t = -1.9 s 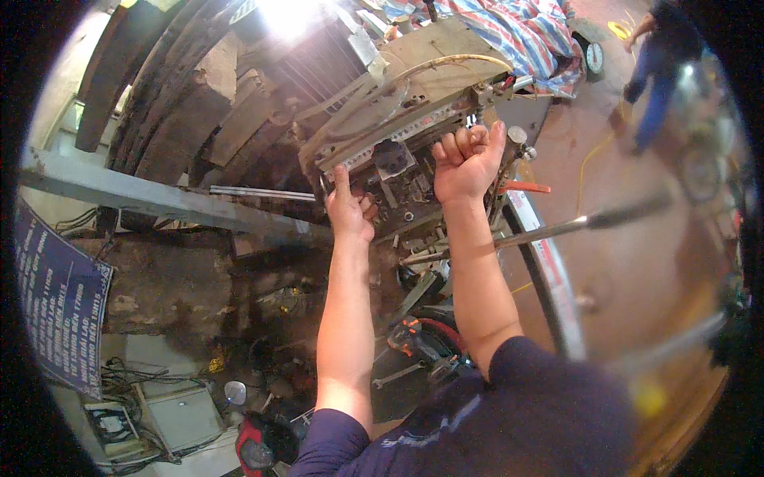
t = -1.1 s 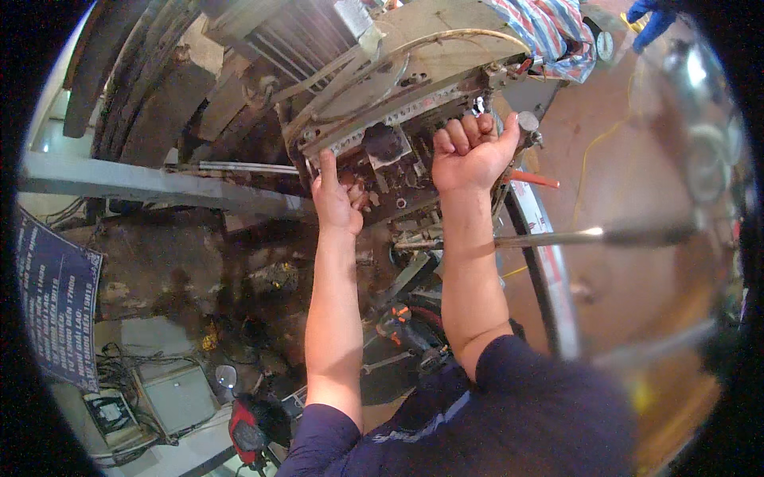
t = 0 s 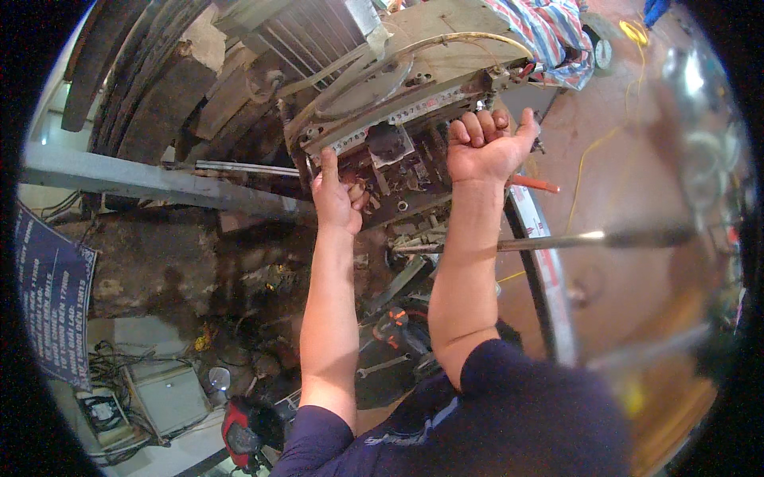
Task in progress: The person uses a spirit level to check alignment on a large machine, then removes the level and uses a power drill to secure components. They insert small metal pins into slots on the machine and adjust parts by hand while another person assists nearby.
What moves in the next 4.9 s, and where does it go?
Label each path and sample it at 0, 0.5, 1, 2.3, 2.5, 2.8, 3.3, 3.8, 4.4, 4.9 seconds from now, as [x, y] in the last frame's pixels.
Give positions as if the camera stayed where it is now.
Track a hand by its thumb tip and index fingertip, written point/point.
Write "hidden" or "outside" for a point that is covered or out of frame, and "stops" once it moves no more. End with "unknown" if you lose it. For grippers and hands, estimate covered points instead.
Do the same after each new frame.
right hand: [528, 111]/[501, 125] [512, 111]/[489, 127] [499, 117]/[481, 133] [488, 113]/[473, 129] [486, 113]/[470, 129] [502, 110]/[485, 128] [501, 109]/[476, 130] [483, 109]/[458, 134] [493, 110]/[458, 133] [486, 126]/[458, 151]

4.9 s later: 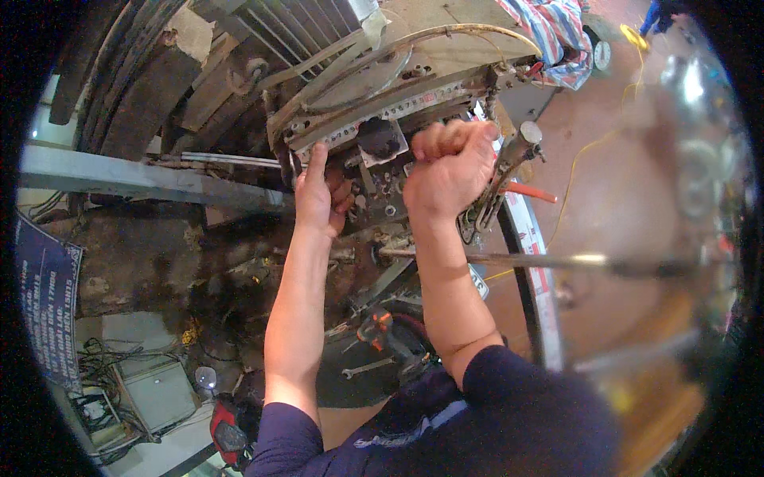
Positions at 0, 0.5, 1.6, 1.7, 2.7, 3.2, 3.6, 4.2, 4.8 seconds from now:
small brass-coloured metal pin: hidden hidden [399, 173] [400, 170] [389, 167] [397, 156] [397, 160] [396, 154] [405, 147]
left hand: [317, 141]/[326, 169] [367, 242]/[349, 206] [386, 173]/[382, 168] [387, 172]/[383, 167] [376, 174]/[365, 175] [390, 162]/[384, 150] [388, 165]/[372, 158] [389, 166]/[377, 169] [411, 182]/[388, 177]
right hand: [488, 127]/[456, 152] [366, 231]/[364, 232] [412, 159]/[405, 175] [411, 163]/[403, 182] [401, 150]/[392, 165] [410, 147]/[402, 163] [405, 147]/[397, 160] [403, 147]/[394, 162] [405, 151]/[409, 160]

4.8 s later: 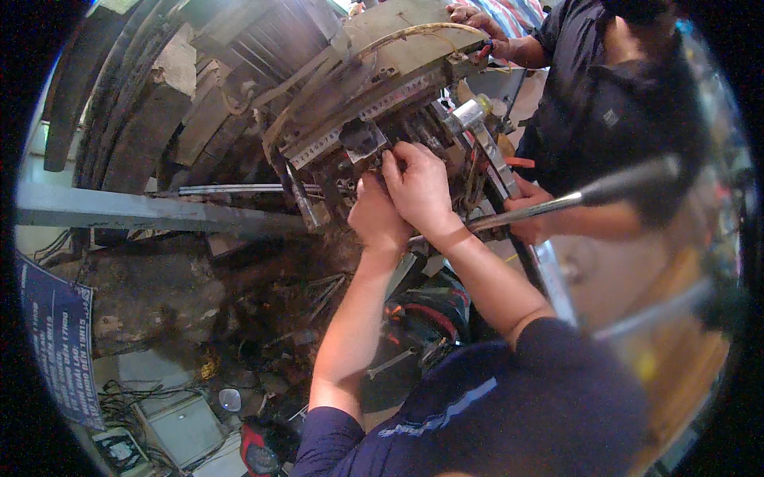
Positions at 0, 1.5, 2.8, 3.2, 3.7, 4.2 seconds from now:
small brass-coloured metal pin: [388, 149] [394, 167] [377, 149] hidden hidden hidden
left hand: [398, 181]/[377, 180] [365, 149]/[367, 160] [360, 150]/[365, 159] [368, 142]/[376, 151] [370, 153]/[377, 156] [357, 152]/[363, 160]
right hand: [388, 152]/[393, 160] [390, 174]/[401, 153] [379, 153]/[395, 141] outside outside outside

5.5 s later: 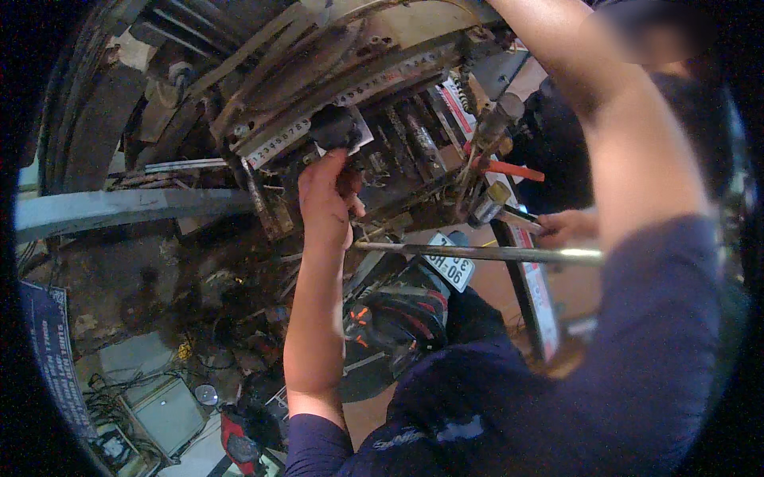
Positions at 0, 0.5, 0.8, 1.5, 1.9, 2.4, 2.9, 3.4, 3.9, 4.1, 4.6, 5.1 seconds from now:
small brass-coloured metal pin: hidden hidden hidden hidden hidden hidden hidden hidden [386, 247] [390, 198] [379, 164] [375, 166]
sliding machine head with ruler scale and black knob: [322, 69] [324, 72] [320, 73] [323, 71] [322, 73] [323, 70] [333, 69] [340, 60] [326, 74] stops
left hand: [332, 150]/[343, 161] [319, 154]/[334, 156] [313, 155]/[331, 153] [325, 153]/[334, 155] [320, 154]/[335, 152] [333, 157]/[344, 160] [322, 151]/[335, 147] [326, 142]/[337, 141] [324, 136]/[332, 135] [320, 138]/[327, 138] [315, 138]/[322, 147] [316, 140]/[325, 147]
right hand: outside outside outside outside outside outside outside outside [403, 248]/[412, 229] [415, 190]/[415, 191] [392, 182]/[399, 188] [378, 191]/[388, 189]

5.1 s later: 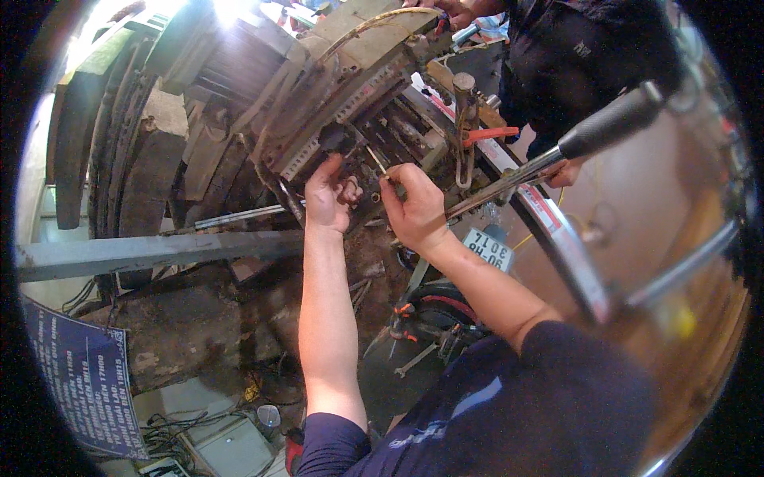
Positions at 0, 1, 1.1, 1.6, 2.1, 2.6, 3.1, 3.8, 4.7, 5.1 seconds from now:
small brass-coloured metal pin: [376, 161] [376, 158] [375, 158] [372, 152] [381, 162] [380, 156] [382, 201] [373, 178] [370, 177] [369, 184]
left hand: [332, 157]/[341, 162] [328, 161]/[342, 164] [335, 162]/[338, 164] [337, 157]/[339, 162] [336, 159]/[338, 166] [336, 157]/[342, 162] [367, 208]/[377, 206] [369, 168]/[383, 178] [359, 169]/[371, 169] [356, 167]/[368, 173]
right hand: [384, 180]/[391, 176] [385, 171]/[399, 180] [383, 170]/[397, 183] [375, 164]/[394, 180] [391, 151]/[384, 186] [393, 154]/[392, 183] [399, 206]/[402, 225] [376, 189]/[385, 184] [369, 185]/[376, 175] [372, 182]/[373, 195]

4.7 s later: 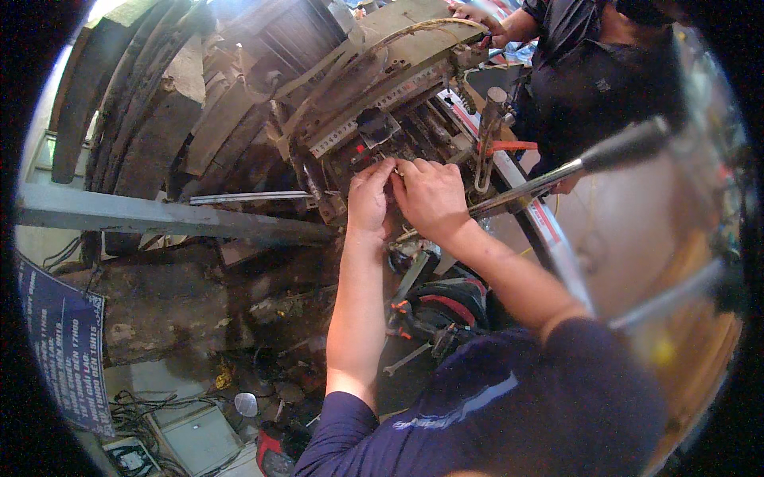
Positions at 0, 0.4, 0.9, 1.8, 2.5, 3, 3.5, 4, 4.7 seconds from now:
small brass-coloured metal pin: [395, 168] [394, 174] [394, 176] [389, 175] [398, 170] [397, 188] [381, 161] stops
thin metal wire pin: hidden hidden hidden hidden hidden [388, 204] [377, 184] stops
left hand: [386, 159]/[397, 161] [383, 157]/[392, 165] [387, 157]/[391, 171] [386, 158]/[389, 163] [391, 156]/[395, 166] [373, 207]/[376, 208] [366, 196]/[366, 191] [369, 192]/[369, 186] [370, 189]/[371, 187]
right hand: [395, 175]/[402, 168] [401, 171]/[396, 185] [401, 173]/[396, 181] [391, 187]/[410, 185] [395, 180]/[403, 181] [400, 195]/[404, 189] [389, 164]/[382, 173] [390, 160]/[386, 171] [386, 157]/[388, 167]

